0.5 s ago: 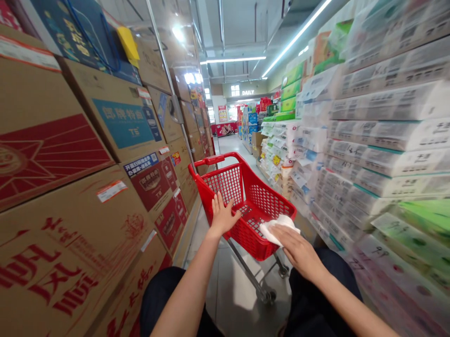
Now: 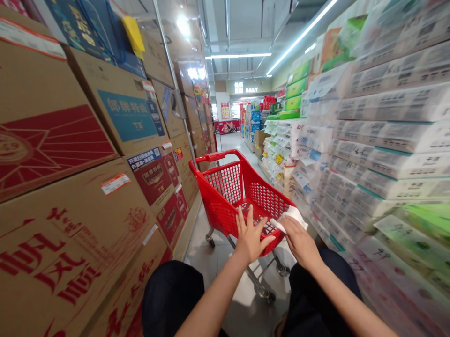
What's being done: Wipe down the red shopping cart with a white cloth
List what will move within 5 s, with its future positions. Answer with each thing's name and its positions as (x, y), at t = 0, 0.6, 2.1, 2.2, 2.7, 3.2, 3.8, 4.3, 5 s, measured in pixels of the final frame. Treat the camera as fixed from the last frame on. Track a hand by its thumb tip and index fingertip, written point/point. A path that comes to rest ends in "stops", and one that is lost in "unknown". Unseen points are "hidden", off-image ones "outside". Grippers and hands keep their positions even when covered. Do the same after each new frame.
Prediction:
red shopping cart: (243, 200) (246, 199) (250, 202) (249, 203) (248, 201) (250, 200) (257, 203) stops
white cloth: (290, 220) (274, 228) (266, 226) (268, 218) (255, 225) (266, 205) (271, 201) (262, 212) (284, 196)
left hand: (273, 240)/(268, 218) (254, 241)/(253, 215) (250, 245)/(252, 236) (249, 245)/(252, 236) (236, 235)/(235, 237) (235, 230)/(235, 237) (241, 233)/(245, 227) (252, 232)/(251, 216) (246, 236)/(250, 217)
right hand: (288, 234)/(277, 221) (274, 240)/(262, 226) (275, 244)/(261, 231) (277, 230)/(263, 219) (260, 245)/(246, 235) (268, 216)/(258, 208) (277, 215)/(263, 203) (271, 227)/(256, 213) (292, 212)/(277, 199)

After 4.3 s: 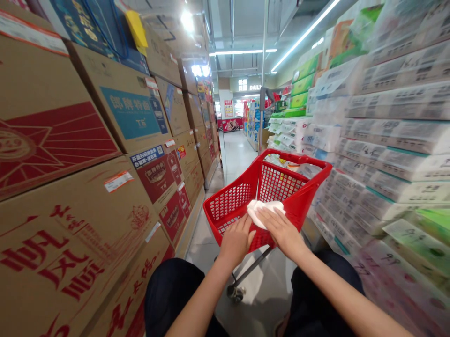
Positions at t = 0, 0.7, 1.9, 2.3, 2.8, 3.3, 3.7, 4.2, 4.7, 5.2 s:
red shopping cart: (264, 201) (263, 202) (262, 205) (264, 208) (268, 208) (271, 208) (273, 207) (273, 206) (274, 204) (272, 200)
white cloth: (265, 212) (288, 196) (273, 206) (295, 200) (312, 196) (306, 200) (284, 212) (290, 208) (292, 204) (292, 198)
left hand: (255, 231)/(253, 216) (248, 236)/(252, 217) (239, 227)/(244, 216) (248, 229)/(252, 212) (250, 231)/(258, 214) (253, 232)/(261, 214) (258, 236)/(266, 215) (266, 235)/(270, 213) (250, 235)/(258, 215) (242, 235)/(247, 217)
right hand: (274, 227)/(259, 213) (296, 213)/(281, 199) (274, 219)/(262, 207) (292, 213)/(280, 199) (311, 209)/(299, 195) (308, 214)/(295, 198) (289, 225)/(275, 209) (297, 222)/(283, 205) (295, 219)/(282, 202) (295, 213)/(281, 197)

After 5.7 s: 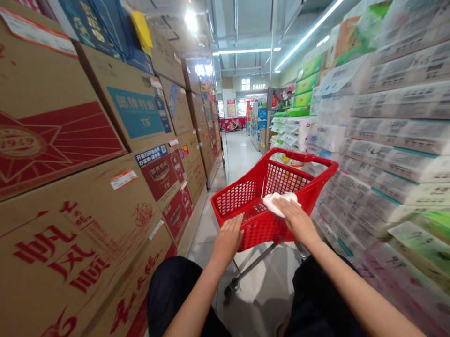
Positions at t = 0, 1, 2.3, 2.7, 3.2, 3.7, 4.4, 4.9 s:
red shopping cart: (271, 200) (268, 199) (270, 201) (271, 203) (263, 199) (257, 198) (254, 198) (259, 198)
white cloth: (281, 202) (272, 217) (272, 231) (280, 239) (277, 229) (295, 218) (299, 218) (297, 225)
left hand: (241, 232)/(245, 216) (258, 238)/(254, 221) (246, 231)/(242, 227) (254, 239)/(245, 235) (260, 231)/(257, 229) (260, 234)/(255, 231) (267, 241)/(263, 219) (268, 230)/(269, 208)
right hand: (286, 217)/(272, 202) (277, 231)/(263, 217) (273, 250)/(257, 228) (283, 257)/(266, 238) (276, 243)/(262, 223) (295, 236)/(283, 217) (297, 233)/(288, 215) (300, 241)/(290, 222)

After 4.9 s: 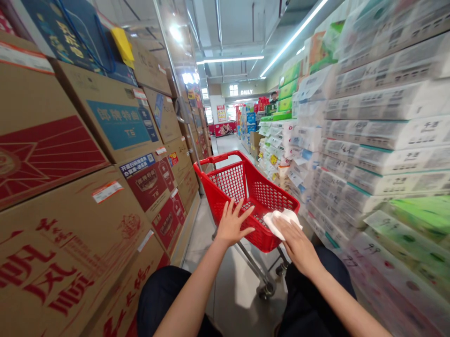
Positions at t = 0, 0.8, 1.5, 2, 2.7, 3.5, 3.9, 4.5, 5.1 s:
white cloth: (282, 223) (286, 222) (275, 215) (289, 215) (257, 208) (257, 208) (271, 210) stops
left hand: (256, 230)/(255, 209) (258, 227)/(262, 210) (256, 226)/(255, 205) (256, 222)/(255, 203) (240, 216)/(241, 196) (235, 215)/(236, 198) (236, 220)/(244, 200) (235, 219)/(242, 200) (248, 227)/(254, 203)
right hand: (286, 238)/(274, 221) (287, 240)/(277, 222) (271, 228)/(264, 211) (281, 225)/(275, 208) (249, 217)/(242, 201) (252, 218)/(244, 202) (271, 222)/(260, 205) (268, 221)/(257, 204) (266, 219)/(257, 203)

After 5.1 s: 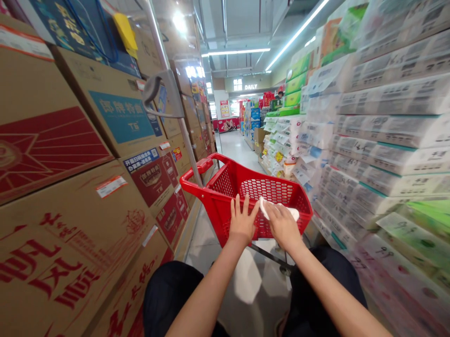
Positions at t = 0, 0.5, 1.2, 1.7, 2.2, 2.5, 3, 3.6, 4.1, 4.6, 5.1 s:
white cloth: (279, 211) (298, 218) (280, 227) (282, 214) (267, 229) (258, 226) (274, 219) (251, 229) (280, 218) (249, 223) (252, 216)
left hand: (253, 226)/(260, 202) (251, 223)/(257, 200) (262, 231)/(263, 206) (248, 231)/(256, 209) (244, 229)/(246, 204) (239, 234)/(244, 210) (252, 244)/(254, 215) (234, 243)/(232, 216) (237, 240)/(238, 216) (231, 243)/(236, 219) (231, 240)/(232, 216)
right hand: (273, 219)/(264, 201) (294, 228)/(284, 208) (278, 241)/(269, 222) (286, 226)/(277, 213) (265, 244)/(255, 227) (265, 246)/(248, 233) (270, 234)/(262, 217) (260, 250)/(245, 235) (292, 223)/(285, 210) (257, 238)/(241, 229) (255, 228)/(242, 220)

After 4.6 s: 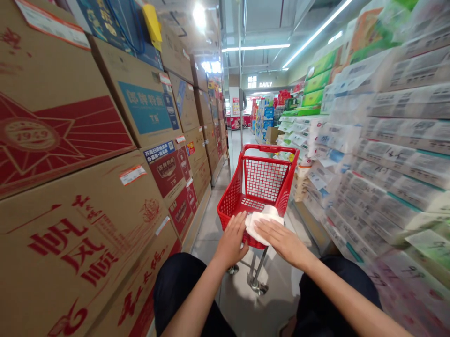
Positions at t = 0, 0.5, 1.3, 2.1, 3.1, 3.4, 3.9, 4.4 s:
red shopping cart: (258, 196) (255, 196) (257, 196) (274, 202) (277, 203) (276, 203) (278, 204) (280, 203)
white cloth: (264, 224) (267, 217) (268, 205) (284, 204) (318, 190) (291, 204) (304, 199) (310, 196)
left hand: (243, 242)/(249, 218) (243, 239)/(246, 215) (236, 232)/(231, 209) (250, 233)/(242, 207) (258, 232)/(257, 210) (259, 232)/(259, 209) (264, 235)/(262, 209) (249, 234)/(254, 212)
right hand: (271, 240)/(255, 229) (270, 230)/(256, 220) (269, 215)/(258, 208) (283, 217)/(273, 202) (319, 204)/(310, 188) (291, 216)/(281, 200) (304, 212)/(293, 196) (307, 209)/(296, 193)

